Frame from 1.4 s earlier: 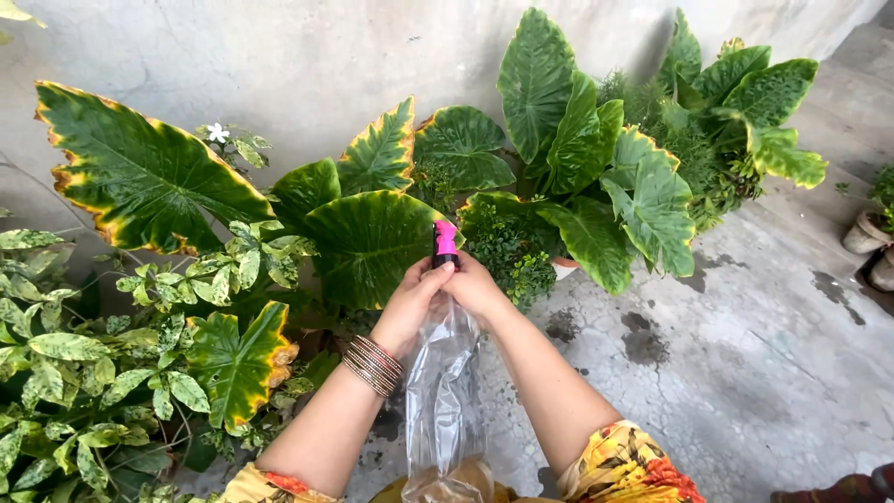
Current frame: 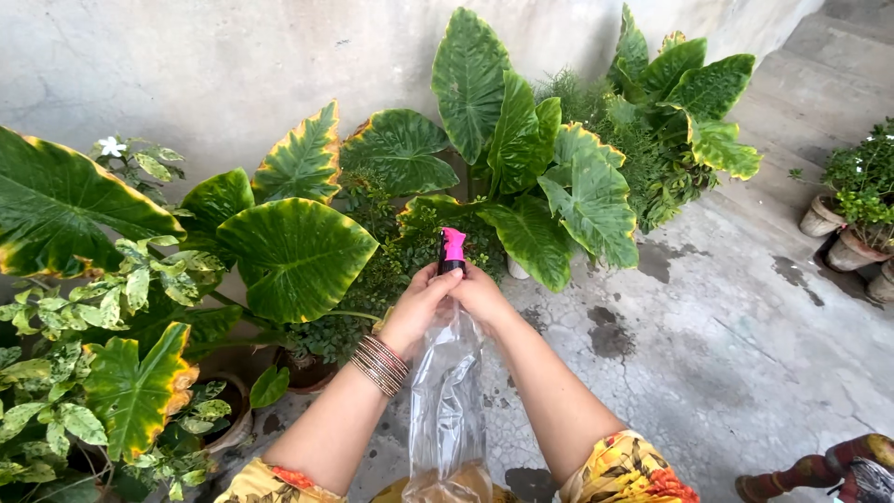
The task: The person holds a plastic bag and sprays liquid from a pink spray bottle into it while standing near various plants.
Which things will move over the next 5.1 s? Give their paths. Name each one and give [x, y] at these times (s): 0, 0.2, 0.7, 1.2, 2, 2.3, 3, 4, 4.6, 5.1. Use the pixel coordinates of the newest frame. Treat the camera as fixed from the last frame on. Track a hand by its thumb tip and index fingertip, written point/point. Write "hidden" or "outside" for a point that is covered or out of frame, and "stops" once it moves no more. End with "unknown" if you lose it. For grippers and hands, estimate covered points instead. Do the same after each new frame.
clear plastic spray bottle with pink nozzle: [448, 370] [451, 369] [459, 370] [461, 371] [455, 364] [458, 361] [455, 361] [439, 366] [423, 377] [448, 373]
left hand: [454, 271]/[451, 265] [458, 271]/[453, 265] [465, 274]/[455, 267] [468, 274]/[463, 265] [460, 265]/[448, 258] [460, 265]/[447, 258] [451, 264]/[445, 260] [450, 273]/[454, 269] [443, 280]/[450, 272] [469, 277]/[479, 274]
right hand: [441, 282]/[438, 271] [445, 281]/[441, 269] [452, 282]/[452, 267] [454, 284]/[450, 270] [445, 276]/[440, 263] [444, 275]/[437, 264] [436, 276]/[429, 264] [441, 282]/[440, 268] [436, 287]/[439, 271] [459, 279]/[460, 270]

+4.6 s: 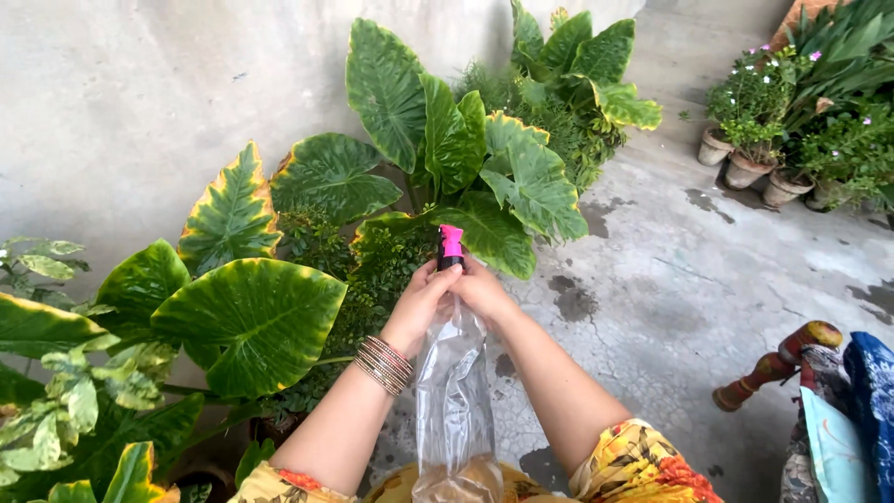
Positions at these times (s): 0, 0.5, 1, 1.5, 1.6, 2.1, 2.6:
clear plastic spray bottle with pink nozzle: [453, 366] [476, 356] [532, 330] [550, 323] [551, 323] [559, 318] [567, 317]
left hand: [455, 268]/[453, 261] [479, 258]/[482, 255] [528, 236]/[515, 234] [540, 230]/[525, 231] [541, 230]/[522, 230] [554, 227]/[534, 226] [563, 226]/[540, 226]
right hand: [442, 278]/[438, 263] [462, 265]/[459, 258] [510, 247]/[504, 240] [521, 243]/[512, 235] [520, 243]/[510, 237] [530, 240]/[520, 235] [540, 239]/[530, 234]

